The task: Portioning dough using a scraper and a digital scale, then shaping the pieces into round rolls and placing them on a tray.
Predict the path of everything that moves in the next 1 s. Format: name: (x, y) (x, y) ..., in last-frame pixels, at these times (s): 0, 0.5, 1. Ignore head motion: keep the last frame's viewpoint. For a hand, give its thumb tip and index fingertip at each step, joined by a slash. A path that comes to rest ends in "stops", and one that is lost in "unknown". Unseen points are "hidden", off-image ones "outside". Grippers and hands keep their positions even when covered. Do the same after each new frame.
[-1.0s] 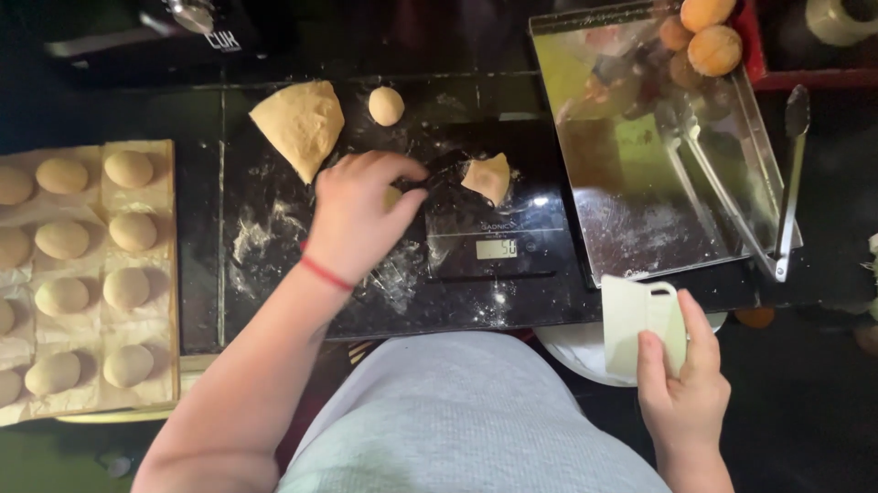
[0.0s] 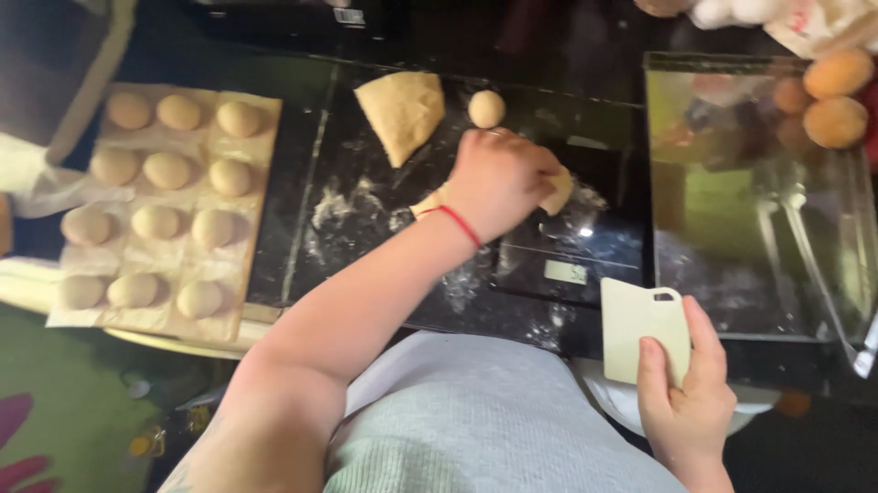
white plastic dough scraper: (642, 330) (452, 199) (438, 202)
small cut piece of dough: (553, 189) (440, 193) (347, 196)
left hand: (540, 181)/(554, 175) (384, 214)/(377, 177) (426, 224)/(420, 210)
right hand: (651, 348)/(695, 306) (466, 216)/(457, 165) (457, 229)/(440, 175)

